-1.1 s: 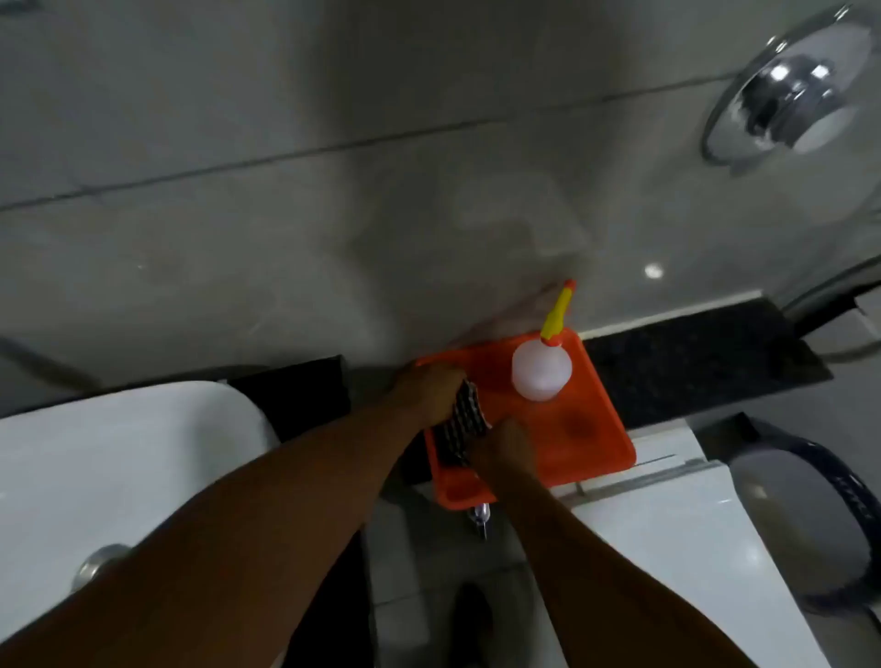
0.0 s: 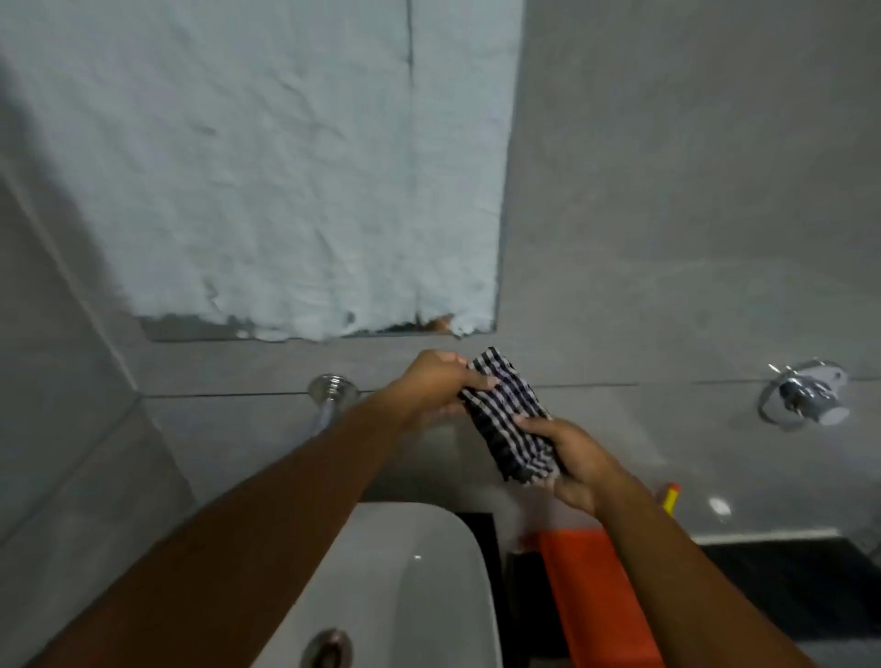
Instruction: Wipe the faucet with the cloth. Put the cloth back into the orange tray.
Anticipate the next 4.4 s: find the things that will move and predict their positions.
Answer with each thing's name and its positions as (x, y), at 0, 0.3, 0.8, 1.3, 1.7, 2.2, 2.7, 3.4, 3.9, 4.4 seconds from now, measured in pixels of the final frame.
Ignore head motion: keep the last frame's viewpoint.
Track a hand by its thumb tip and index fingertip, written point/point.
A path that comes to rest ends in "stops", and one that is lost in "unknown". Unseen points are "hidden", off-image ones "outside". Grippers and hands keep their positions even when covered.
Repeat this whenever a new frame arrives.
black and white checkered cloth: (508, 417) (354, 367) (349, 396) (351, 399) (335, 411) (347, 400) (316, 482) (333, 545) (571, 580) (587, 597)
left hand: (498, 386)/(481, 375) (317, 361)/(316, 353) (340, 388)/(334, 392) (353, 397)/(341, 406) (341, 429)/(323, 428) (345, 386)/(340, 397) (325, 497)/(316, 484) (300, 532)/(320, 513) (551, 544)/(550, 537) (584, 559)/(577, 562)
right hand: (510, 427)/(494, 424) (382, 372)/(391, 356) (377, 377)/(377, 370) (396, 404)/(391, 360) (393, 403)/(391, 358) (391, 404)/(392, 359) (393, 408)/(393, 359) (349, 552)/(357, 541) (585, 613)/(588, 612) (594, 619)/(593, 623)

